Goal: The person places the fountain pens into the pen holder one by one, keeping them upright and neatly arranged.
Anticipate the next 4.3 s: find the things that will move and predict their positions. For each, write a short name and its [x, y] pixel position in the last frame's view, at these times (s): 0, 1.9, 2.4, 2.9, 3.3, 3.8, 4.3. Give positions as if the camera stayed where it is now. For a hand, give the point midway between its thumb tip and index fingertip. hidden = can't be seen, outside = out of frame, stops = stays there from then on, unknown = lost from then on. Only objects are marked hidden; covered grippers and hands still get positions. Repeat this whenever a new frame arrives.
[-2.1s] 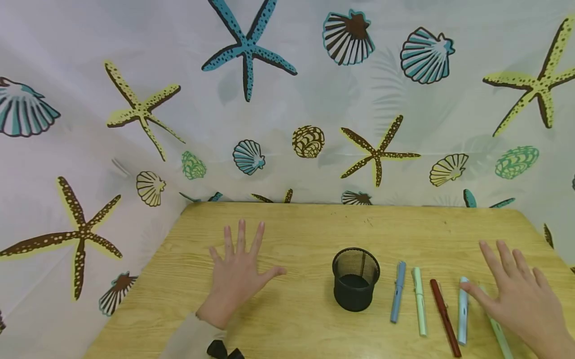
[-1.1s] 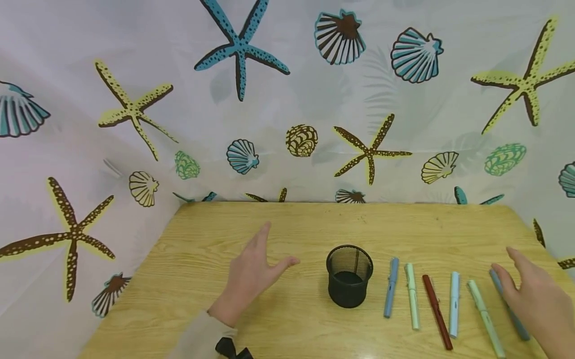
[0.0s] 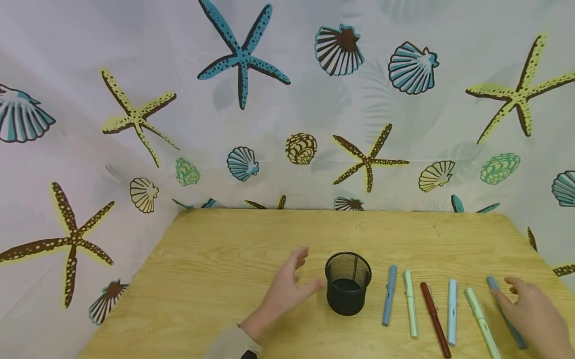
gray-blue fountain pen: [508, 314] hidden [503, 303] [497, 292] [484, 285] [484, 281] [484, 277]
left hand: [299, 253] [327, 258] stops

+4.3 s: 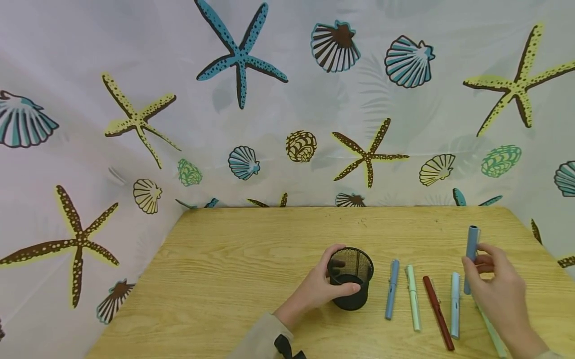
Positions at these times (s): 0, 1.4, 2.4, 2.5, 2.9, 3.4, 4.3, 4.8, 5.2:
gray-blue fountain pen: [471, 259] [423, 248] [387, 245] [386, 244] [379, 244] [376, 249] [357, 270] stops
right hand: [436, 245] [395, 238] [362, 236] [360, 235] [356, 235] [354, 239] [350, 244] [360, 243] [372, 243]

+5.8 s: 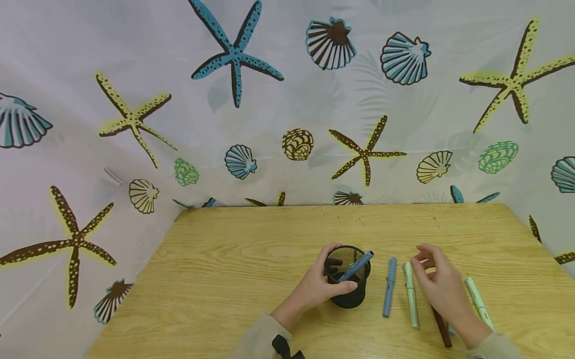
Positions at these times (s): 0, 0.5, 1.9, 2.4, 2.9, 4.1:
right hand: [385, 245] [397, 246] [430, 250] [433, 261] [435, 271] [436, 280]

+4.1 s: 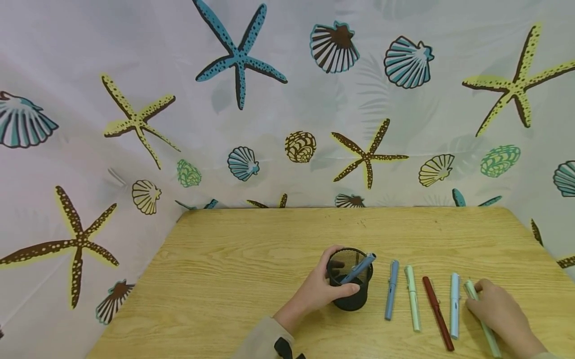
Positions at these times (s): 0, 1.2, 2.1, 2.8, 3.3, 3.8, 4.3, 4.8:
pale green fountain pen: [483, 318] [478, 305] [463, 295] [452, 286] [443, 278] [431, 270] [420, 264] [411, 257]
right hand: [438, 283] [436, 267] [422, 258] [414, 251] [410, 247] [401, 242] [392, 240] [383, 234]

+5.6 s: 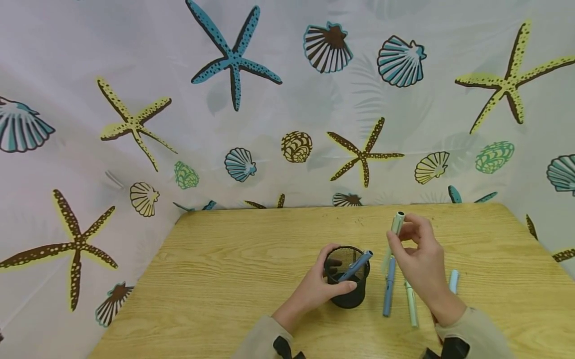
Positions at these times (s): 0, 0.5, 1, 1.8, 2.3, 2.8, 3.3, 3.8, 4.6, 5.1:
pale green fountain pen: [392, 243] [383, 238] [376, 241] [368, 254] [356, 264] stops
right hand: [369, 222] [362, 218] [354, 220] [349, 235] [342, 242] [347, 240] [355, 239] [364, 240] [387, 242] [398, 241]

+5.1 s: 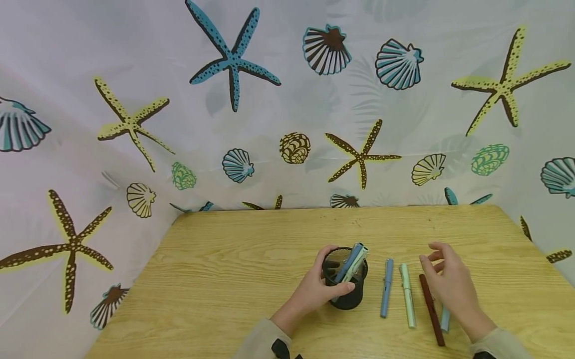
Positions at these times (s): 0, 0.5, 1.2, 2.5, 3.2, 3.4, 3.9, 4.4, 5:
light blue fountain pen: [446, 319] [446, 319] [446, 319] [453, 303] [457, 302] [458, 302] [456, 296] [451, 287] [442, 280]
right hand: [395, 242] [410, 243] [416, 254] [420, 275] [421, 272] [422, 267] [421, 260] [415, 251] [405, 244]

